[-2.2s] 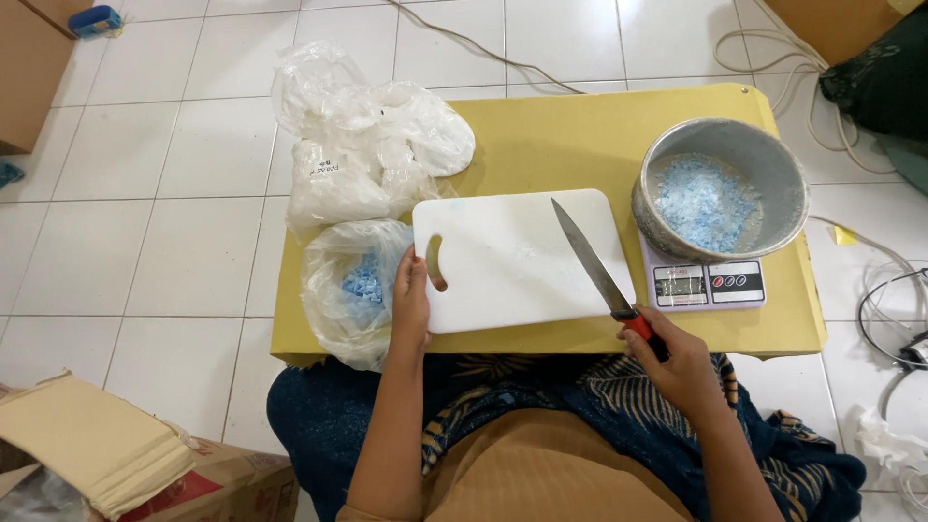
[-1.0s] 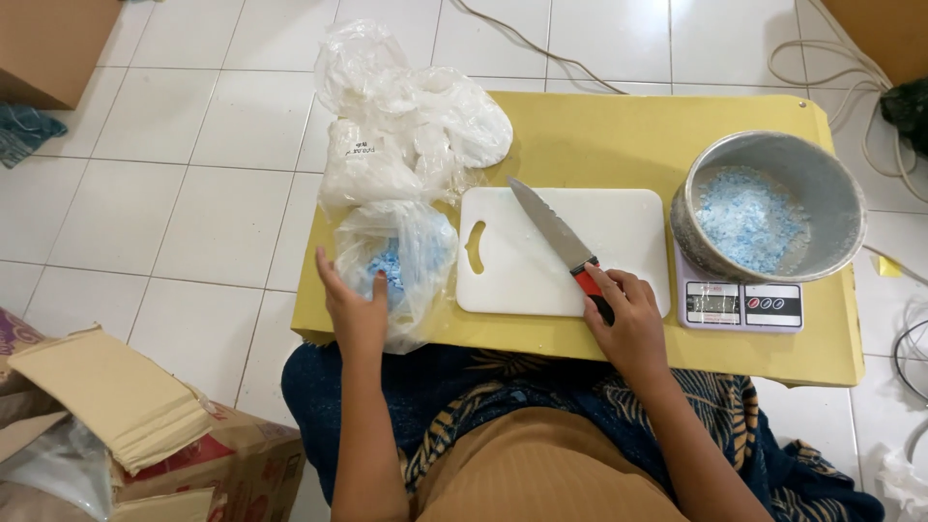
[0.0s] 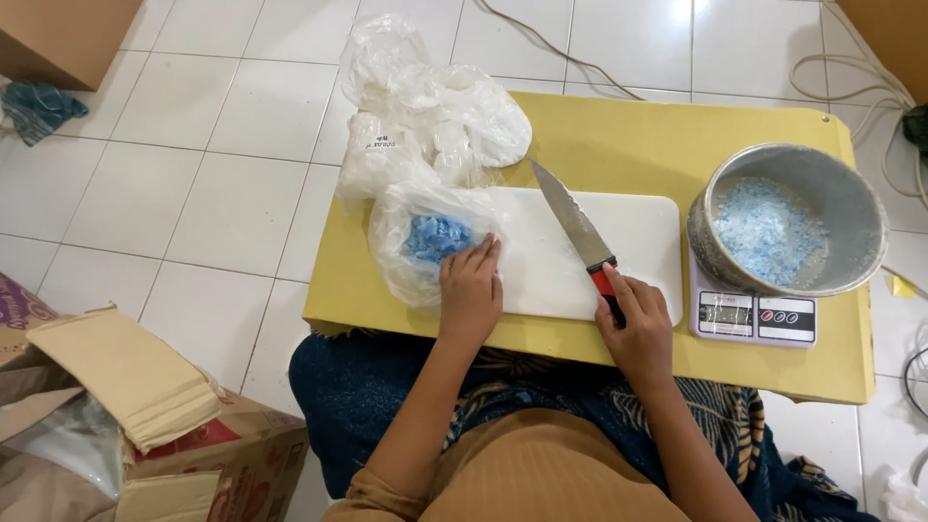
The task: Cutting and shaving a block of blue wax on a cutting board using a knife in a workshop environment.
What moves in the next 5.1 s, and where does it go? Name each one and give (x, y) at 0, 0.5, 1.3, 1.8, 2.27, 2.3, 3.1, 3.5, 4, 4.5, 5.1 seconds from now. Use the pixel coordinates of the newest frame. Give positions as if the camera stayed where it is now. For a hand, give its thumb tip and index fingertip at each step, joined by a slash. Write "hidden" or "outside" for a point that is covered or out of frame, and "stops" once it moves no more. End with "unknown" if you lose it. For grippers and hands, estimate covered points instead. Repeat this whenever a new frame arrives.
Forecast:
knife with red and black handle: (587, 242) (588, 243) (593, 240) (595, 241) (600, 239) (603, 239) (608, 250) (609, 250) (597, 256) (609, 253) (581, 272)
small blue wax block: hidden hidden (561, 256) (572, 261) (570, 269) (570, 269) (570, 269) (563, 280) stops
left hand: (495, 276)/(501, 243) (456, 252)/(440, 224) (565, 264)/(570, 245) (574, 280)/(568, 244) (574, 279)/(557, 238) (572, 277)/(555, 234) (561, 294)/(550, 247) (558, 301)/(564, 265) (568, 297)/(566, 266) (523, 266)/(520, 235) (489, 222)/(490, 200)
right hand: (602, 297)/(607, 265) (603, 298)/(607, 266) (606, 295)/(613, 261) (607, 294)/(615, 261) (609, 296)/(620, 262) (610, 296)/(621, 261) (613, 313)/(625, 281) (615, 313)/(626, 280) (605, 315)/(627, 281) (635, 293)/(634, 286) (587, 274)/(621, 297)

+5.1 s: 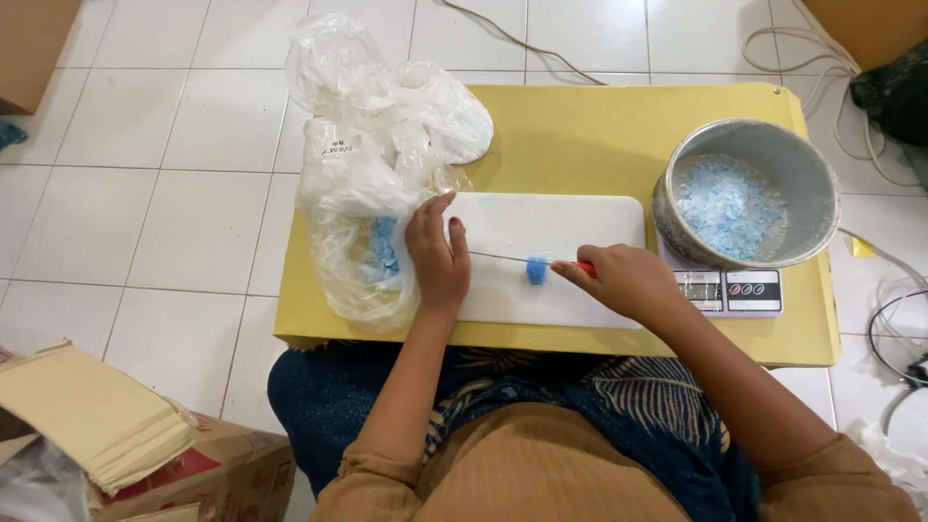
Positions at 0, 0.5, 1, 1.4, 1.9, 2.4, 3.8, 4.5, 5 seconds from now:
left hand: (454, 220)/(453, 197) (537, 217)/(515, 184) (542, 213)/(518, 181) (544, 212)/(524, 180) (540, 217)/(519, 183) (537, 211)/(511, 182) (532, 220)/(511, 193) (529, 209)/(508, 184) (535, 224)/(510, 198)
right hand: (557, 264)/(593, 284) (549, 266)/(581, 284) (551, 261)/(572, 270) (551, 263)/(572, 271) (548, 264)/(574, 272) (552, 257)/(585, 282) (549, 267)/(575, 272) (548, 245)/(582, 269) (560, 253)/(578, 279)

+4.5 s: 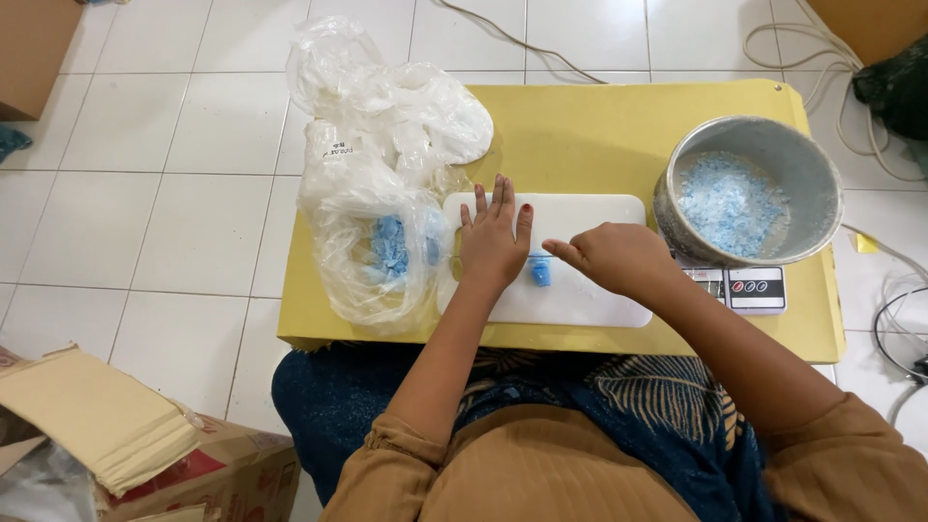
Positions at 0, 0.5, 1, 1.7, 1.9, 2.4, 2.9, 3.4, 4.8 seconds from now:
knife with red and black handle: (545, 255) (557, 272) (555, 273) (556, 274) (556, 274) (555, 274) (558, 283) (556, 278) (561, 292)
left hand: (530, 208)/(508, 183) (535, 223)/(510, 197) (528, 227)/(503, 201) (527, 228)/(504, 199) (530, 225)/(505, 196) (526, 228)/(503, 201) (528, 234)/(505, 204) (524, 235)/(500, 207) (534, 241)/(514, 202)
right hand: (548, 243)/(583, 268) (561, 252)/(580, 278) (560, 254)/(583, 281) (565, 254)/(588, 285) (565, 254)/(588, 286) (566, 256)/(587, 284) (565, 261)/(589, 293) (565, 258)/(589, 291) (570, 271)/(586, 299)

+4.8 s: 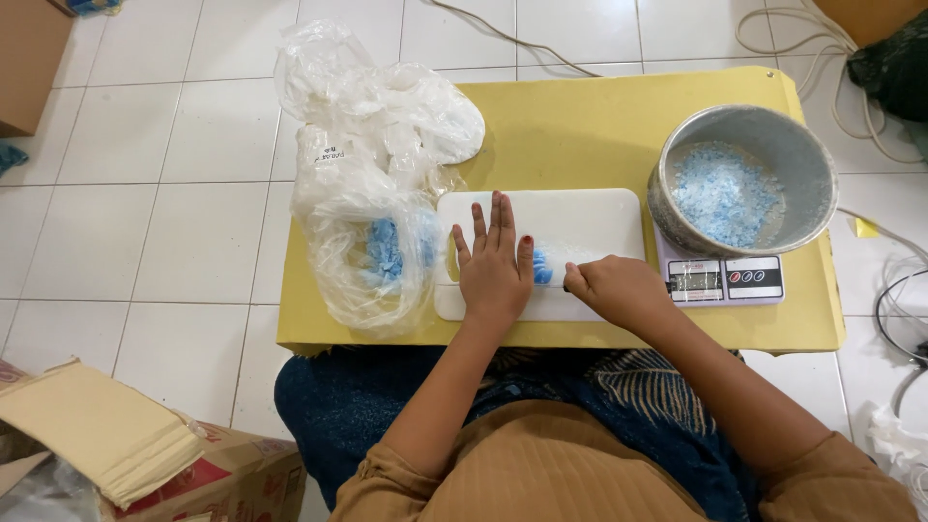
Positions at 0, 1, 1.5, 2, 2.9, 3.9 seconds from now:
knife with red and black handle: (557, 287) (555, 270) (553, 267) (552, 263) (553, 285) (549, 279)
right hand: (565, 265)/(583, 293) (564, 249)/(585, 281) (565, 247)/(582, 274) (563, 245)/(579, 271) (560, 261)/(580, 292) (556, 256)/(578, 282)

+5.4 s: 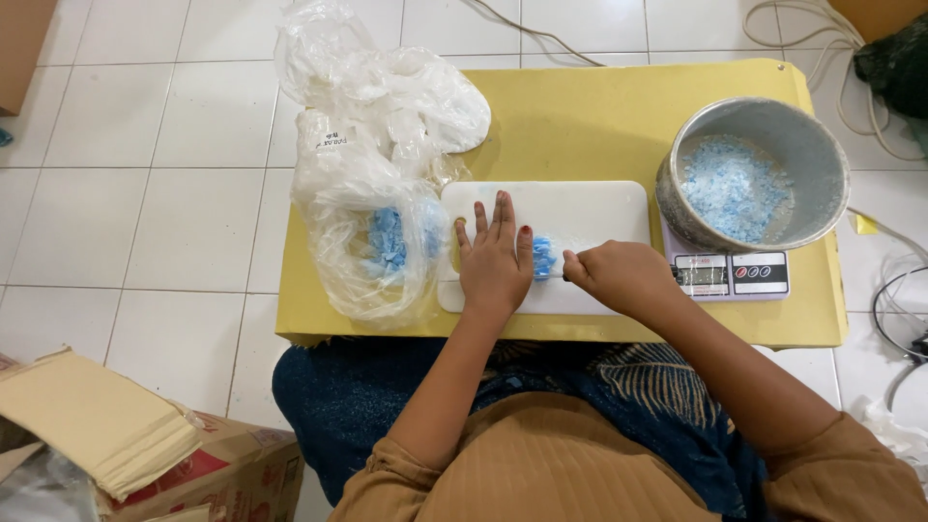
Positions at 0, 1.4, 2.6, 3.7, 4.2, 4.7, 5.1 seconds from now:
knife with red and black handle: (558, 276) (560, 283) (552, 305) (554, 248) stops
small blue wax chunk: hidden hidden hidden hidden hidden (389, 219) (477, 245)
left hand: (530, 228)/(508, 198) (532, 235)/(511, 200) (524, 253)/(510, 211) (415, 251)/(388, 218) (386, 233)/(391, 211) (389, 226)/(384, 216) (479, 256)/(475, 236)
right hand: (566, 254)/(586, 283) (571, 261)/(588, 286) (561, 285)/(581, 314) (584, 241)/(591, 290) stops

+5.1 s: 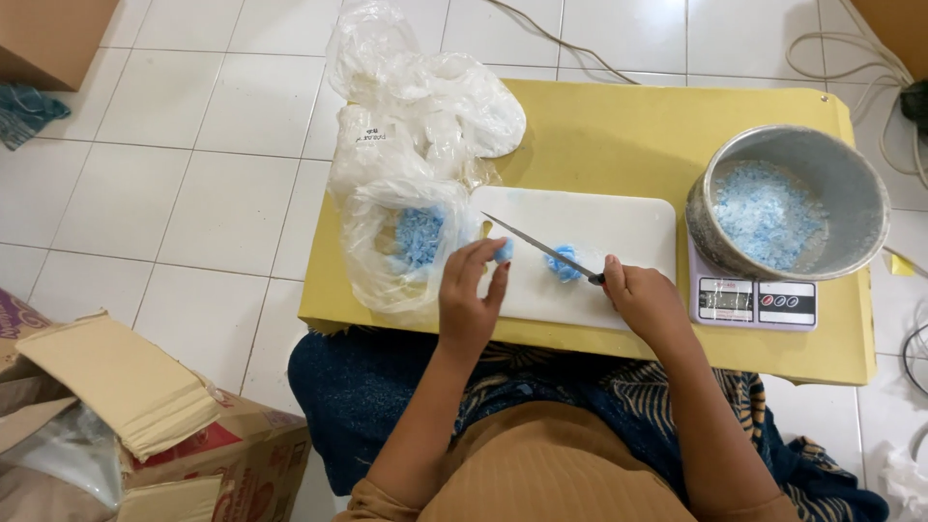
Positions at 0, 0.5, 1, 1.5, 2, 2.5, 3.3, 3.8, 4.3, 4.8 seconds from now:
knife with red and black handle: (574, 265) (582, 287) (580, 269) (582, 277) (582, 275) (578, 273) (578, 284) (576, 278) (576, 292) (581, 286)
small blue wax chunk: (503, 251) (534, 285) (565, 275) stops
left hand: (505, 261)/(504, 241) (542, 288)/(533, 282) (568, 287)/(562, 279) (561, 227)/(552, 194) (564, 226)/(538, 193) (559, 224)/(535, 193) (568, 233)/(540, 196) (563, 230)/(533, 197) (559, 241)/(533, 201) (568, 234)/(542, 194)
right hand: (608, 259)/(614, 307) (611, 275)/(617, 318) (611, 258)/(616, 290) (603, 257)/(611, 282) (602, 258)/(612, 291) (600, 255)/(613, 290) (597, 263)/(611, 298) (592, 259)/(607, 292) (590, 270)/(602, 305) (599, 263)/(612, 298)

